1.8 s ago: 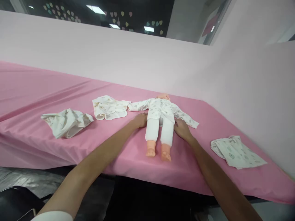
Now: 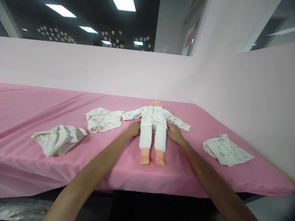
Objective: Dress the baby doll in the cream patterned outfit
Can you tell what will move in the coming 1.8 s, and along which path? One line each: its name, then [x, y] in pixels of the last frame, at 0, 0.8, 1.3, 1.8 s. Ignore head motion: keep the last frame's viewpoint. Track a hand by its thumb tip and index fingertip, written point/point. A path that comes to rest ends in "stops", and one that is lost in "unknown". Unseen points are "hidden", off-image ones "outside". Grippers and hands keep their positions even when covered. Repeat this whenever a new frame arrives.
cream baby pants with green pattern: [226, 151] [226, 151] [215, 145] [196, 135]
left hand: [145, 129]/[147, 124] [145, 128]/[147, 124] [143, 128]/[145, 125] [181, 135]/[179, 120]
right hand: [167, 128]/[165, 130] [184, 134]/[183, 132] unknown

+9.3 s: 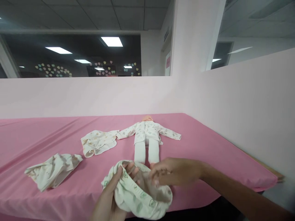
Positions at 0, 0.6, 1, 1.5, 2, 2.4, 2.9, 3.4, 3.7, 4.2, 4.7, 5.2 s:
cream baby pants with green pattern: [138, 193] [134, 196] [138, 194] [142, 192] [142, 191] [141, 194] [142, 183] [142, 186] [142, 190] [140, 187] [137, 184] [140, 178]
left hand: [121, 163]/[126, 159] [122, 175]/[120, 171] unknown
right hand: [155, 182]/[149, 183] [146, 170]/[139, 168] [142, 157]/[142, 157] [145, 159]/[136, 163] [123, 181]/[139, 172] [127, 182]/[139, 179] [134, 156]/[139, 158] [135, 163]/[140, 163] [131, 177]/[135, 172] [143, 179]/[140, 174] [142, 177]/[142, 172] [141, 164]/[139, 162]

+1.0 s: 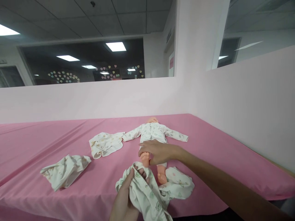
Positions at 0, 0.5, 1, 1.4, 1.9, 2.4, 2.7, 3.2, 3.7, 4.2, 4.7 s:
cream baby pants with green pattern: [147, 198] [151, 196] [151, 195] [150, 199] [151, 187] [151, 191] [151, 195] [149, 191] [146, 188] [148, 182] [156, 183]
right hand: [150, 160]/[150, 160] [153, 162]/[143, 166] [132, 184]/[147, 175] [136, 185]/[147, 182] [142, 159]/[147, 161] [143, 166]/[148, 166] [139, 180]/[143, 175] [152, 183]/[148, 178] [151, 180]/[150, 176] [149, 167]/[147, 165] unknown

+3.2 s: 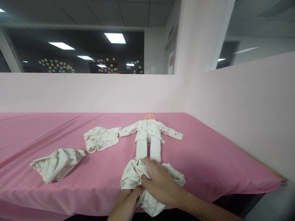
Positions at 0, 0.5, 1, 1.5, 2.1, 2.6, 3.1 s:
cream baby pants with green pattern: [144, 184] [141, 182] [143, 175] [151, 177] [150, 165] [148, 169] [157, 173]
right hand: [147, 177]/[144, 172] [146, 174]/[145, 170] [145, 162]/[143, 159] unknown

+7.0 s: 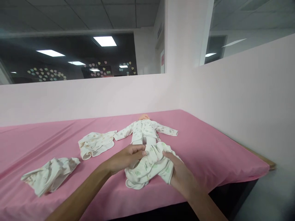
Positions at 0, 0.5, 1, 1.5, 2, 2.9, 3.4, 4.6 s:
cream baby pants with green pattern: [151, 166] [149, 176] [148, 188] [149, 187] [151, 181] [154, 175] [154, 167] [150, 167]
left hand: [150, 151]/[148, 160] [150, 154]/[153, 157] [146, 160]/[155, 168] [150, 162]/[160, 163] [158, 158]/[164, 156] [158, 155]/[161, 162] [158, 164]/[162, 166] [148, 159]/[148, 151]
right hand: [164, 150]/[159, 146] [155, 162]/[151, 160] [152, 175]/[149, 179] [150, 177]/[152, 190] unknown

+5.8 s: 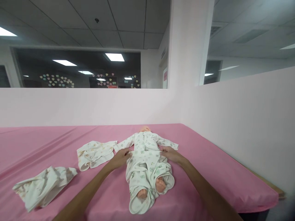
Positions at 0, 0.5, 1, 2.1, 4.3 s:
left hand: [132, 153]/[128, 156] [137, 150]/[132, 157] [138, 145]/[140, 143] [134, 136]/[137, 136] [137, 135]/[138, 141]
right hand: [160, 152]/[160, 154] [159, 150]/[161, 153] [154, 144]/[155, 147] [157, 149]/[156, 150] [157, 136]/[157, 139]

